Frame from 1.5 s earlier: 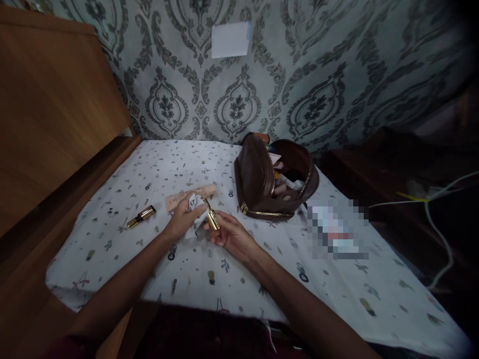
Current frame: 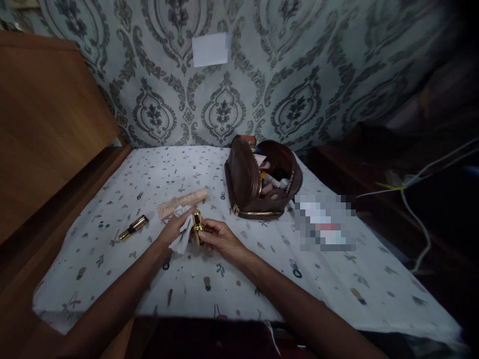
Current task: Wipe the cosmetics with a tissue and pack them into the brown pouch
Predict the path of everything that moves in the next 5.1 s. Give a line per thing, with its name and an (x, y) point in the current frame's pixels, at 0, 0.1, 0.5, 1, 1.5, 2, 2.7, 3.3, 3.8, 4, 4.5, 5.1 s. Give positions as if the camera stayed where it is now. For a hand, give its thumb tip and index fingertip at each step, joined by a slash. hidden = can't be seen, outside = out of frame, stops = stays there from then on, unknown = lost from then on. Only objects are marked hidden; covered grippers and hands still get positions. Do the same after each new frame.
white tissue: (182, 233) (187, 234) (206, 239) (247, 204) (247, 211) (256, 209) (255, 214) (238, 241) (225, 244) (215, 241) (189, 236) (129, 227)
gold cosmetic tube: (198, 226) (200, 226) (233, 216) (323, 191) (284, 154) (258, 165) (262, 164) (259, 166) (258, 165) (261, 165) hidden hidden
right hand: (197, 233)/(196, 232) (198, 232)/(198, 230) (227, 225)/(229, 220) (325, 190)/(322, 181) (282, 156)/(284, 155) (261, 167)/(259, 170) (268, 167)/(259, 164) (266, 186)/(259, 183) (268, 183)/(253, 181) (273, 174)/(256, 179) (269, 174)/(260, 179) (238, 206)/(229, 204)

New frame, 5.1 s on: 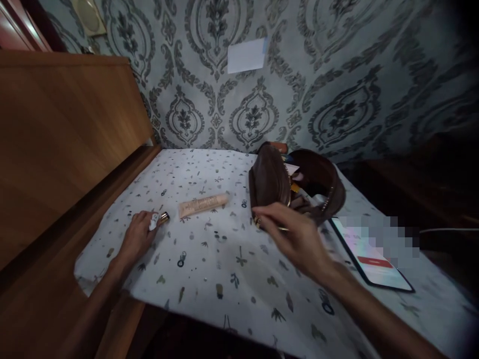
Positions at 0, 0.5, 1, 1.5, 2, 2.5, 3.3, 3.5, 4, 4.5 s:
white tissue: (153, 219) (199, 239) (213, 240) (198, 218) (199, 224) (203, 223) (202, 227) (196, 226) (199, 228) (206, 230)
black and gold cosmetic tube: (159, 220) (207, 234) (221, 248) (216, 229) (221, 231) (222, 234) (217, 237) (213, 234) (220, 234) (213, 246)
left hand: (160, 220)/(160, 216) (204, 239)/(205, 230) (225, 233)/(225, 219) (212, 213)/(211, 216) (209, 214)/(209, 220) (214, 218)/(216, 217) (213, 221)/(214, 225) (207, 214)/(207, 215) (213, 220)/(218, 222) (218, 228)/(218, 219)
right hand: (264, 217)/(253, 214) (208, 237)/(200, 235) (225, 229)/(220, 243) (218, 237)/(224, 234) (222, 235)/(219, 228) (219, 238)/(218, 233) (214, 244)/(213, 241) (214, 243)/(214, 239) (225, 230)/(225, 219) (213, 241)/(215, 237)

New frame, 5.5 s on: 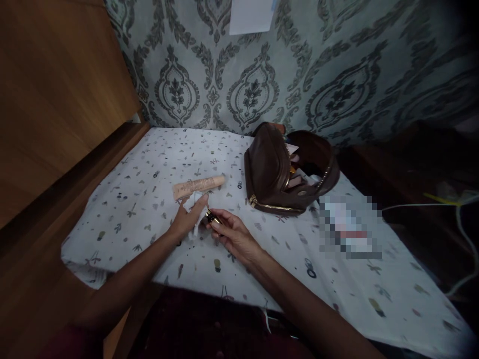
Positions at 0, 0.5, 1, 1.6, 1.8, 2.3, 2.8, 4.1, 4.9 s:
white tissue: (194, 208) (199, 217) (209, 214) (210, 218) (208, 217) (205, 226) (257, 194) (300, 202) (297, 205)
black and gold cosmetic tube: (212, 218) (215, 221) (223, 210) (227, 207) (228, 208) (221, 213) (319, 206) (317, 169) (313, 173)
left hand: (208, 194)/(204, 209) (206, 192)/(213, 210) (224, 215)/(222, 211) (221, 219)/(221, 211) (223, 219)/(220, 216) (211, 196)/(216, 210) (280, 194)/(277, 188) (289, 196)/(310, 175) (285, 200)/(306, 172)
right hand: (211, 223)/(211, 212) (218, 215)/(213, 213) (226, 205)/(221, 204) (229, 204)/(216, 202) (232, 203)/(230, 197) (236, 210)/(232, 206) (360, 201)/(351, 192) (338, 163)/(337, 162) (331, 169)/(317, 163)

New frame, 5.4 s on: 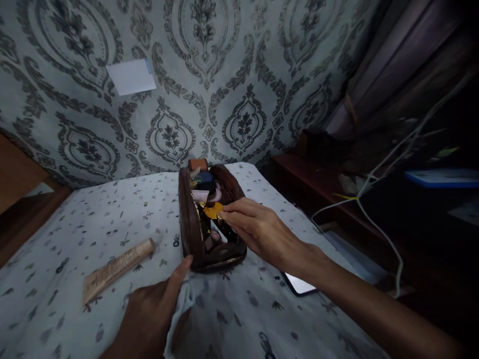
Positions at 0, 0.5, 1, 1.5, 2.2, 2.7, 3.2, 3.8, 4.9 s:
white tissue: (180, 307) (143, 336) (122, 269) (76, 352) (135, 339) (78, 324) (85, 345) (65, 336) (85, 343)
black and gold cosmetic tube: (226, 224) (220, 216) stops
beige squeeze tube: (118, 270) (118, 270) (126, 260) (116, 326) (113, 322) (110, 330) (118, 326) (115, 332) (112, 330)
left hand: (170, 296)/(189, 255) (148, 302)/(158, 272) (128, 270)/(130, 258) (89, 345)/(89, 304) (119, 346)/(136, 310) (62, 343)/(77, 303) (74, 353)/(95, 316) outside/(66, 309) outside/(94, 320)
right hand: (228, 222)/(219, 222) (233, 230)/(217, 221) (162, 319)/(149, 305) (121, 353)/(113, 321) (142, 340)/(136, 307) (130, 348)/(126, 334) (130, 343)/(138, 333) (133, 351)/(133, 339) (130, 350)/(123, 332)

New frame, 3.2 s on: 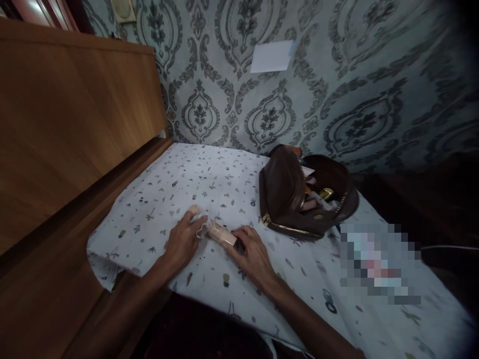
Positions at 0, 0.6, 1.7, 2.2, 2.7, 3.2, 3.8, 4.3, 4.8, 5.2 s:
white tissue: (202, 227) (189, 218) (206, 226) (190, 212) (216, 229) (225, 232) (198, 211) (195, 210) (217, 224) (204, 212)
beige squeeze tube: (216, 230) (214, 232) (217, 229) (217, 228) (217, 224) (221, 220) (222, 228) (221, 225) (224, 222) (226, 228)
left hand: (197, 228)/(208, 216) (179, 221)/(190, 205) (199, 230)/(210, 217) (182, 213)/(190, 201) (204, 232)/(221, 219) (216, 232)/(229, 220) (192, 211)/(200, 199) (188, 212)/(197, 199) (208, 229)/(222, 215) (197, 213)/(208, 202)
right hand: (226, 242)/(230, 240) (227, 247)/(229, 241) (230, 244)/(227, 232) (230, 241)/(229, 235) (234, 234)/(231, 231) (233, 239)/(234, 225) (233, 236)/(231, 231) (234, 233)/(234, 237) (242, 228)/(240, 234) (240, 229)/(239, 235)

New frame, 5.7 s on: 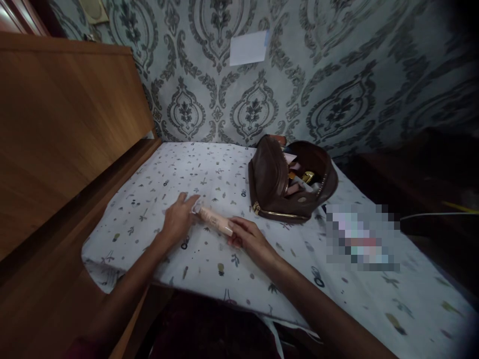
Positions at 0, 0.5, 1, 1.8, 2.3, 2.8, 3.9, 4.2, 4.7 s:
white tissue: (196, 206) (220, 228) (192, 206) (190, 193) (180, 191) (170, 190) (203, 220) (215, 234) (206, 211)
beige squeeze tube: (214, 220) (210, 215) (215, 219) (216, 212) (207, 211) (206, 217) (225, 222) (239, 271) (223, 245)
left hand: (189, 210)/(199, 197) (210, 231)/(223, 217) (189, 205)/(195, 195) (195, 198)/(195, 204) (203, 190)/(204, 197) (184, 186)/(182, 199) (215, 227)/(206, 231) (220, 248)/(228, 240) (202, 221)/(210, 224)
right hand: (225, 223)/(222, 226) (225, 225)/(224, 218) (228, 220)/(224, 224) (232, 219)/(228, 219) (218, 237)/(216, 217) (221, 235)/(218, 222) (237, 216)/(236, 211) (228, 224)/(226, 213) (223, 264)/(222, 229)

